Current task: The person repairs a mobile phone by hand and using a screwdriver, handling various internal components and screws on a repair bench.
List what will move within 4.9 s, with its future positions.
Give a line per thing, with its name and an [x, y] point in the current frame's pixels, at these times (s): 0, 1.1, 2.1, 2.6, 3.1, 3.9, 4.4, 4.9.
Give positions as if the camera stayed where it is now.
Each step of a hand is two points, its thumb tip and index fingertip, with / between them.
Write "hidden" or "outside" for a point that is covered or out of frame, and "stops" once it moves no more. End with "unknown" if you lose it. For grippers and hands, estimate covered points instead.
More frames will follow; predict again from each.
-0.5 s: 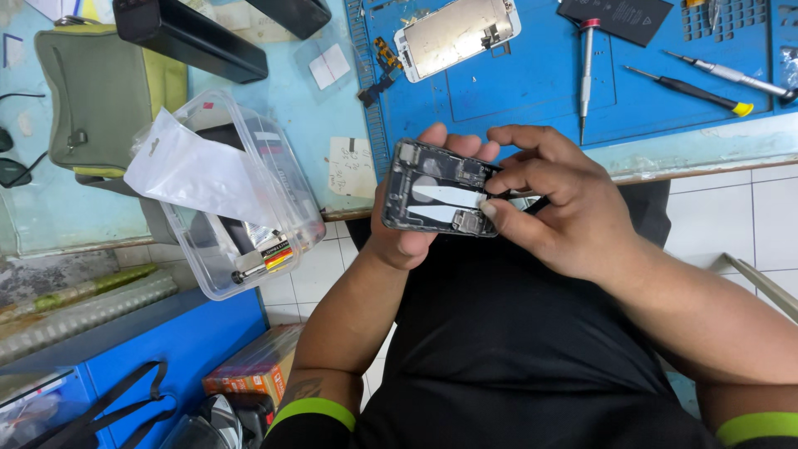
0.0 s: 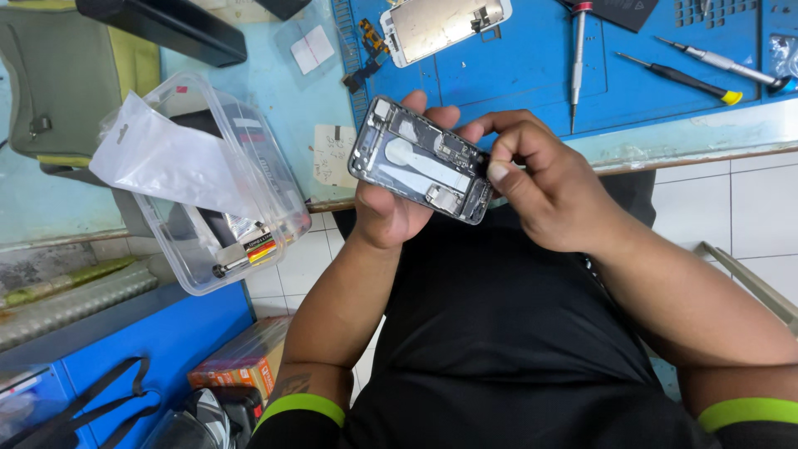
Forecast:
opened phone chassis: [424, 161] [373, 144] [378, 144] [397, 158] [384, 147] [357, 117] [369, 127] [343, 139]
silver screwdriver with red cap: [577, 65] [577, 65] [577, 65] [577, 65] [577, 65] [577, 65] [593, 53] [615, 54]
left hand: [366, 201]/[419, 104] [303, 160]/[380, 93] [308, 153]/[393, 94] [334, 187]/[430, 107] [319, 158]/[409, 94] [296, 131]/[371, 79] [309, 135]/[380, 76] [287, 146]/[351, 87]
right hand: [491, 166]/[492, 166] [461, 219]/[457, 203] [460, 211]/[458, 207] [458, 213]/[457, 211] [454, 218]/[451, 209] [706, 92]/[708, 84] [569, 84]/[604, 53] [576, 82]/[618, 48]

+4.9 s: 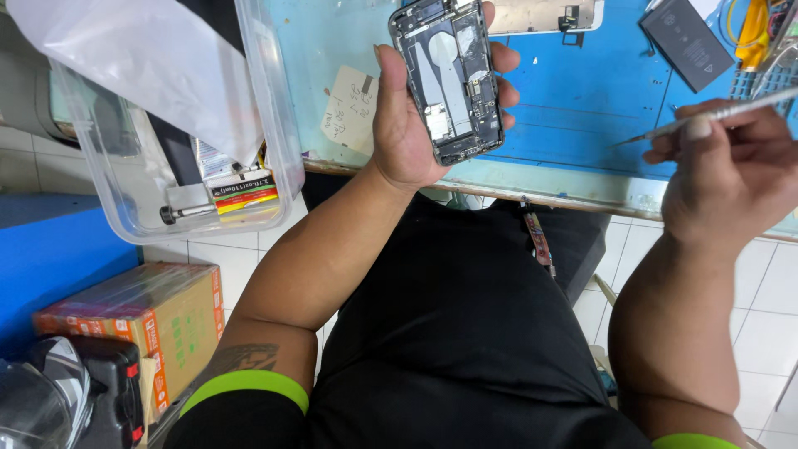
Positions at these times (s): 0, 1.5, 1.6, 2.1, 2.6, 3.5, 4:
opened phone chassis: [445, 77] [455, 76] [455, 74] [455, 72] [451, 70] [457, 66] [462, 63]
silver screwdriver with red cap: [711, 117] [511, 191] [517, 183] [522, 182] [541, 174] [579, 177] [600, 181]
left hand: [375, 53]/[484, 20] [392, 54]/[490, 20] [392, 56]/[488, 22] [394, 59]/[485, 18] [390, 63]/[480, 15] [390, 58]/[486, 8] [395, 57]/[489, 5]
right hand: [691, 128]/[746, 114] [508, 196]/[541, 198] [510, 183]/[544, 181] [514, 191]/[536, 167] [531, 181]/[558, 156] [530, 175]/[565, 156] [550, 177]/[569, 167]

